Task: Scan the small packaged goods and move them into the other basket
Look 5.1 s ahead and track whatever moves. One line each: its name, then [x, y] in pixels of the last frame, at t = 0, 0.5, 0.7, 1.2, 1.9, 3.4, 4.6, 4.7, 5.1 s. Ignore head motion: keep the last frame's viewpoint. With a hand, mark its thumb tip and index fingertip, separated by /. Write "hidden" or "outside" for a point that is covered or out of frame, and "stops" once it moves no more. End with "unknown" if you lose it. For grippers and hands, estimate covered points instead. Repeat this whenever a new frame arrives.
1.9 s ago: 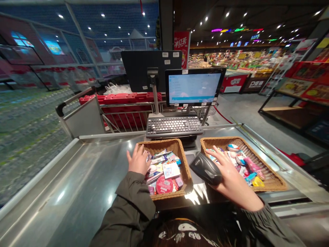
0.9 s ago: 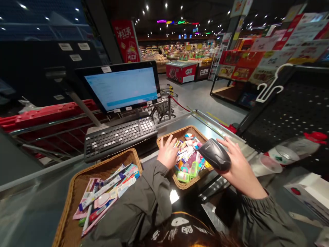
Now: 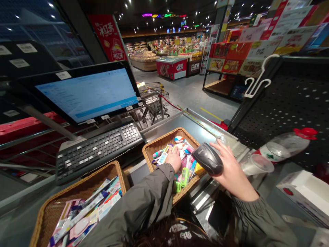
black handheld barcode scanner: [208, 159] [208, 160] [200, 162] [162, 184] [128, 210] [117, 202] [198, 158] [198, 157] [201, 153]
long white and blue candy pack: hidden [175, 149] [165, 146] [110, 169] [71, 194] [69, 230] [72, 244] stops
left hand: [181, 159]/[182, 155] [169, 152]/[169, 151] [153, 153]/[154, 151] [92, 185]/[97, 176] [45, 221]/[50, 208] outside [174, 177]/[182, 170] [176, 175]/[184, 169] [184, 172]/[190, 167]
right hand: [211, 167]/[206, 153] [209, 168]/[205, 153] [202, 170]/[196, 155] [170, 189]/[158, 173] [138, 214]/[122, 202] [123, 214]/[116, 199] [198, 168]/[196, 150] [199, 167]/[197, 149] [202, 163]/[199, 148]

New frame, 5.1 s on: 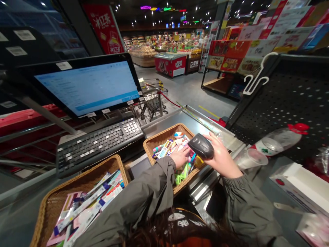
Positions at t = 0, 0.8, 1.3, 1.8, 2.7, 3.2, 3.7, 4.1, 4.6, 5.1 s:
black handheld barcode scanner: [201, 146] [196, 149] [164, 157] [123, 189] [113, 202] [109, 204] [112, 201] [116, 199] [130, 191] [167, 165]
small green candy container: [185, 170] [167, 150] [116, 174] [61, 210] [47, 222] [41, 230] [58, 232] [98, 232] [116, 227] hidden
left hand: [184, 166]/[189, 161] [164, 156]/[165, 156] [110, 177]/[111, 175] [56, 218]/[57, 212] [45, 227]/[47, 220] [44, 232]/[45, 224] [62, 231]/[63, 227] [101, 230]/[99, 228] [114, 226]/[117, 219] [131, 196]/[134, 188]
right hand: [202, 155]/[199, 142] [195, 158]/[193, 143] [167, 166]/[161, 154] [134, 197]/[120, 186] [125, 209]/[110, 200] [119, 212]/[105, 202] [122, 211]/[110, 201] [128, 208]/[114, 199] [138, 201]/[128, 190] [171, 174]/[164, 158]

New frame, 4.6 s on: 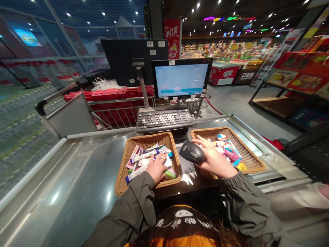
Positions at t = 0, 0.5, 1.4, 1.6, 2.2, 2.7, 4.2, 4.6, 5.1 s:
black handheld barcode scanner: [192, 152] [224, 147] [271, 146] [271, 146] [254, 140] [223, 139] [187, 151] [186, 153] [183, 156]
pink candy tube: hidden hidden [231, 144] [230, 143] [227, 131] [194, 129] [161, 138] stops
left hand: [165, 174]/[168, 172] [187, 158]/[189, 155] [228, 152]/[228, 151] [228, 153]/[229, 149] [220, 132]/[220, 130] [188, 133]/[187, 129] [153, 143]/[154, 139] [155, 142]/[154, 140] [151, 144]/[153, 140]
right hand: [198, 161]/[191, 151] [226, 155]/[223, 141] [269, 153]/[269, 141] [268, 153]/[270, 140] [253, 147]/[254, 133] [226, 145]/[221, 134] [193, 158]/[183, 148] [192, 160]/[183, 149] [187, 162]/[180, 151]

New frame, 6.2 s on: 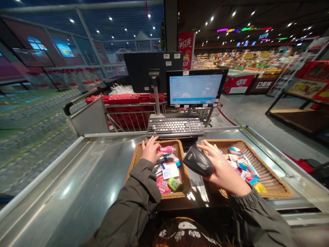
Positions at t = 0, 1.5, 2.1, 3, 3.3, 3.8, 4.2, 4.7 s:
black handheld barcode scanner: [198, 161] [234, 160] [275, 165] [272, 164] [266, 161] [219, 161] [203, 167] [194, 167]
pink candy tube: [166, 150] hidden [170, 155] stops
orange candy tube: hidden hidden hidden [234, 152] [236, 147] [196, 147] [176, 148] [172, 150]
left hand: [162, 152]/[161, 150] [191, 156]/[192, 150] [229, 166]/[231, 168] [221, 161]/[224, 162] [218, 150]/[221, 145] [183, 152]/[184, 147] [167, 153]/[169, 147] [164, 154]/[165, 149]
right hand: [203, 169]/[196, 157] [237, 169]/[231, 156] [278, 173]/[272, 161] [273, 171]/[268, 157] [268, 167]/[263, 153] [225, 168]/[217, 156] [209, 174]/[200, 161] [200, 175]/[192, 162]

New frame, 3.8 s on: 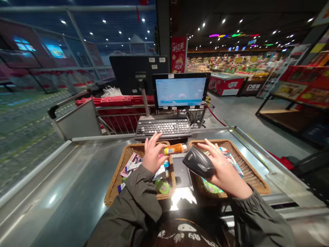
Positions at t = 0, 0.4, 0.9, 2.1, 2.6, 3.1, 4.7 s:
black handheld barcode scanner: [198, 162] [183, 168] [175, 169] [174, 171] [170, 171] [165, 171] [246, 164]
orange candy tube: [175, 149] [160, 150] [156, 151] [146, 152] [139, 155] [138, 157] [157, 150]
left hand: [167, 154]/[167, 149] [151, 155]/[153, 150] [148, 157]/[149, 152] [139, 158]/[139, 153] [133, 159]/[132, 156] [136, 161]/[135, 157] [210, 157]/[212, 157]
right hand: [204, 168]/[196, 157] [188, 175]/[180, 163] [179, 176]/[173, 164] [178, 179]/[172, 166] [174, 178]/[168, 166] [169, 177]/[162, 164] [246, 172]/[243, 156]

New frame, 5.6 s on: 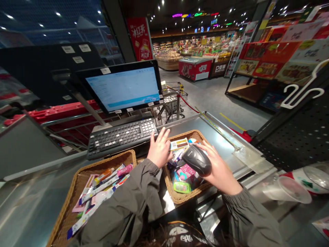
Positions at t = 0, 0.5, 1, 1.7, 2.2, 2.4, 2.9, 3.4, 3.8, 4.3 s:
black handheld barcode scanner: [197, 160] [162, 171] [118, 200] [109, 206] [113, 204] [112, 205] [115, 204] [123, 195] [131, 188] [147, 178]
flat white pack with brown and yellow stripes: [179, 144] [138, 155] [113, 172] [107, 176] [102, 176] [101, 177] [98, 179] [100, 176] [105, 176] [110, 173]
left hand: [171, 151]/[170, 146] [120, 173]/[119, 162] [91, 194]/[92, 184] [86, 197]/[87, 187] [83, 196]/[83, 187] [82, 196]/[82, 187] [82, 196]/[83, 187] [89, 190]/[89, 185] [99, 184]/[99, 181] [110, 183]/[111, 176]
right hand: [197, 168]/[194, 149] [167, 177]/[159, 168] [123, 209]/[115, 193] [116, 213]/[104, 198] [120, 212]/[109, 196] [119, 213]/[107, 196] [120, 213]/[110, 197] [132, 204]/[121, 191] [141, 197]/[129, 184] [153, 188]/[145, 174]

